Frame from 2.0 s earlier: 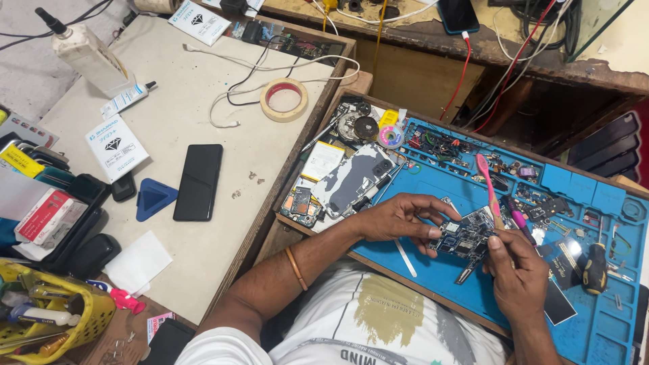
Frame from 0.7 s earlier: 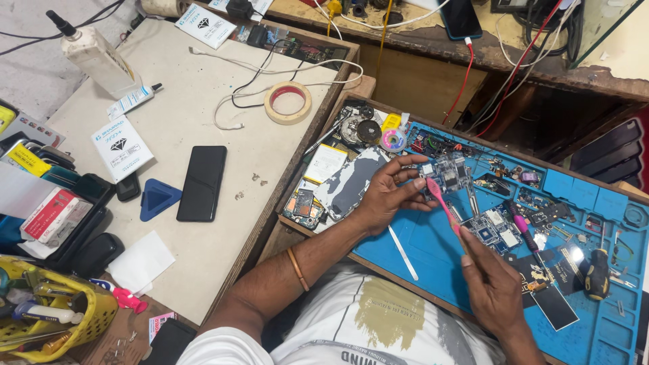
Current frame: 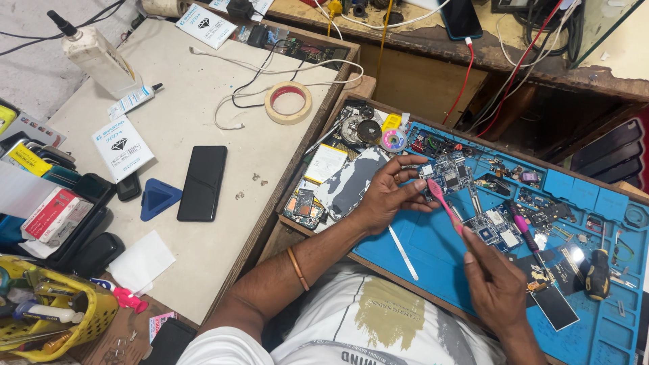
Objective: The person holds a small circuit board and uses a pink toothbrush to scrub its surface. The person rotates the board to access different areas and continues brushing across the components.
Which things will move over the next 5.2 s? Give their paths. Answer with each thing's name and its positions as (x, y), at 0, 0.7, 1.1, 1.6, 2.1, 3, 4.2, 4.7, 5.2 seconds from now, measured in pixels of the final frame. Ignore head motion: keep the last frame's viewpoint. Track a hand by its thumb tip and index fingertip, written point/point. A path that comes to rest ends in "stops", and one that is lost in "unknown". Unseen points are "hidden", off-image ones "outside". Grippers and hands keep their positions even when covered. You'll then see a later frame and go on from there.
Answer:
small blue circuit board: (448, 173) (448, 181) (439, 166) (433, 157) (426, 155) (443, 166) (446, 171) (463, 193) (458, 202)
pink toothbrush: (453, 217) (481, 206) (482, 210) (494, 209) (485, 212) (494, 211) (452, 219) (461, 217) (493, 207)
left hand: (422, 182)/(426, 159) (425, 188)/(430, 162) (414, 174)/(417, 152) (407, 168)/(410, 145) (402, 164)/(402, 143) (414, 174)/(418, 154) (417, 180)/(422, 159) (427, 195)/(436, 178) (431, 203)/(442, 186)
right hand: (466, 257)/(469, 230) (488, 243)/(496, 218) (490, 244)/(496, 219) (501, 244)/(508, 220) (496, 246)/(502, 226) (504, 242)/(511, 223) (467, 254)/(471, 232) (475, 251)/(480, 230) (502, 241)/(510, 221)

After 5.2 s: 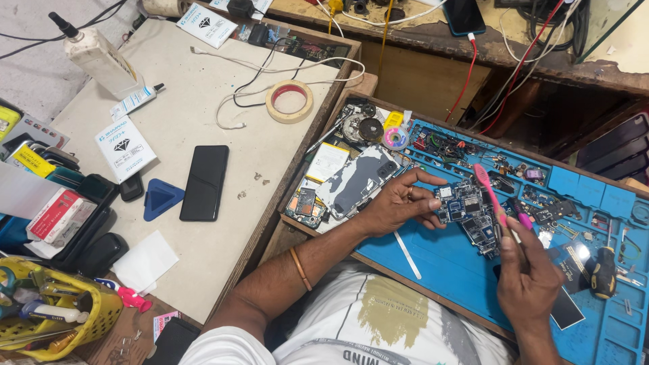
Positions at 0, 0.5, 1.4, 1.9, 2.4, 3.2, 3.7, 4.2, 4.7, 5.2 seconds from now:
small blue circuit board: (461, 201) (462, 201) (462, 196) (463, 203) (459, 219) (452, 233) (451, 226) (451, 226) (446, 229) (444, 230)
pink toothbrush: (497, 206) (495, 207) (512, 198) (523, 199) (529, 200) (524, 200) (517, 201) (511, 202) (496, 205) (481, 208)
left hand: (434, 203)/(445, 185) (434, 201)/(443, 184) (429, 196)/(438, 178) (429, 201)/(435, 187) (431, 234)/(449, 178) (429, 257)/(459, 204) (432, 251)/(463, 193) (434, 255)/(464, 193) (431, 253)/(462, 199) (429, 251)/(460, 198)
right hand: (506, 240)/(514, 220) (504, 242)/(511, 220) (505, 242)/(500, 236) (498, 242)/(509, 233) (508, 241)/(512, 234) (507, 241)/(508, 237) (503, 241)/(504, 238) (501, 241)/(501, 238) (493, 242)/(492, 248) (485, 246)/(479, 250)

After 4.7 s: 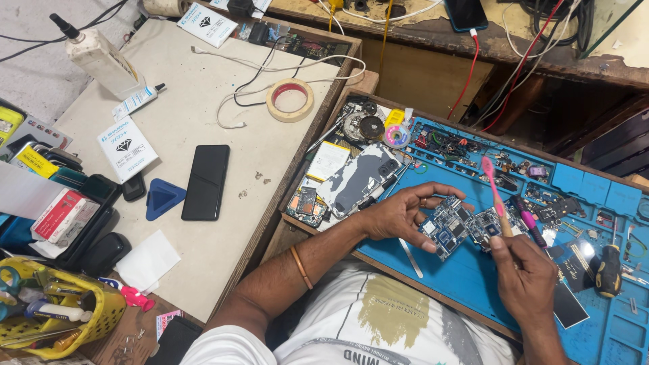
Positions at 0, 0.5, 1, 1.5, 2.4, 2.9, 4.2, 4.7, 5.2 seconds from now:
small blue circuit board: (447, 226) (445, 226) (444, 221) (446, 221) (447, 216) (420, 168) (415, 168) (415, 170) (444, 179)
pink toothbrush: (498, 201) (482, 204) (483, 201) (480, 203) (485, 200) (492, 206) (471, 216) (476, 218) (487, 221)
left hand: (432, 250)/(463, 195) (430, 248)/(461, 194) (433, 235)/(457, 191) (435, 234)/(457, 192) (440, 235)/(462, 190) (406, 172)/(421, 142) (397, 170)/(418, 145) (404, 183)/(418, 138) (433, 217)/(455, 149)
right hand: (495, 239)/(494, 244) (486, 242)/(481, 246) (480, 245)/(481, 241) (473, 246)/(478, 241) (475, 242)/(478, 241) (504, 243)/(512, 220) (492, 244)/(497, 226) (502, 250)/(501, 231) (514, 257)/(511, 239)

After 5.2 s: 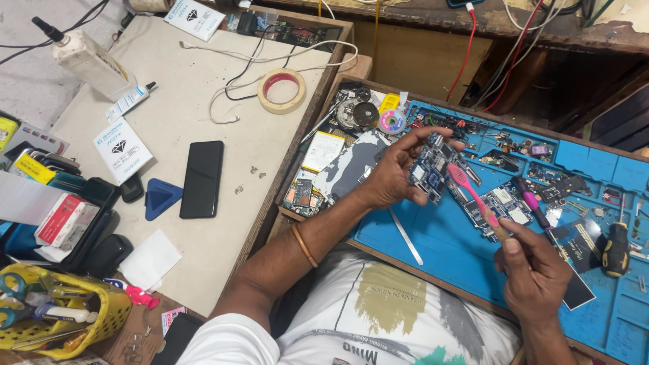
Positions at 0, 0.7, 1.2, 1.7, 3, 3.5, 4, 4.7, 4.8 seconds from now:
small blue circuit board: (434, 165) (454, 169) (544, 89) hidden hidden hidden hidden (499, 29) (484, 26)
pink toothbrush: (482, 206) (472, 213) (514, 197) (410, 189) (360, 187) (379, 200) (380, 193) (407, 205) (416, 180)
left hand: (424, 205)/(445, 134) (435, 193)/(466, 145) (548, 132)/(537, 66) (551, 20)/(566, 2) unknown
right hand: (510, 241)/(506, 223) (495, 242)/(500, 224) (500, 240)/(508, 211) (434, 234)/(413, 225) (388, 206)/(333, 225) (379, 209)/(340, 228) (376, 214)/(353, 234) (406, 219)/(393, 233) (417, 230)/(409, 237)

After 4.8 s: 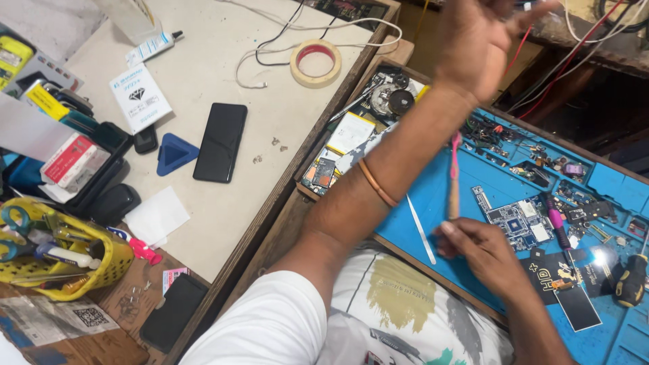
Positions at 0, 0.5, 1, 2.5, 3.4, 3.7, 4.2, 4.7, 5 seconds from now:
small blue circuit board: (579, 17) outside outside (433, 97) (421, 156) (417, 147) (425, 154) (432, 156) (435, 168)
pink toothbrush: (454, 174) (451, 191) (451, 191) (456, 185) (493, 175) (476, 184) (451, 190) (462, 180) (483, 174)
left hand: outside outside outside (411, 88)/(449, 61) (406, 136)/(427, 155) (422, 165)/(419, 129) (427, 182)/(425, 134) (422, 177)/(433, 158) (426, 185)/(439, 171)
right hand: (444, 226)/(432, 232) (389, 198)/(395, 159) (396, 192)/(369, 151) (459, 214)/(471, 194) (495, 205)/(497, 202) (495, 209)/(487, 198) (464, 214)/(464, 188) (468, 208)/(467, 182) (485, 203)/(495, 175)

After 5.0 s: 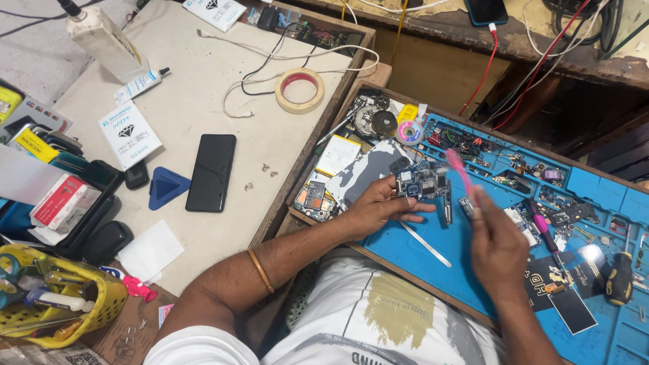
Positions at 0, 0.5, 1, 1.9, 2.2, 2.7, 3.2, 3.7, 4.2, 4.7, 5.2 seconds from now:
small blue circuit board: (421, 182) (437, 199) (437, 213) (417, 193) (415, 195) (415, 200) (425, 196) (442, 217) (441, 218) (446, 221) (446, 226)
pink toothbrush: (467, 186) (470, 183) (442, 181) (450, 198) (449, 201) (463, 209) (486, 186) (469, 182) (476, 180) (481, 180) (471, 181)
left hand: (413, 200)/(426, 185) (415, 198)/(438, 197) (422, 215)/(440, 204) (418, 227)/(428, 167) (420, 226)/(428, 166) (421, 233)/(434, 174) (421, 228)/(437, 176) (426, 206)/(441, 213) (425, 218)/(428, 191) (432, 250)/(437, 197) (431, 250)/(434, 202)
right hand: (472, 214)/(478, 186) (462, 217)/(459, 217) (463, 223)/(454, 233) (464, 225)/(464, 203) (467, 226)/(463, 205) (480, 231)/(479, 210) (493, 216)/(501, 190) (463, 222)/(464, 209) (466, 220)/(468, 199) (471, 220)/(474, 203) (473, 221)/(470, 205)

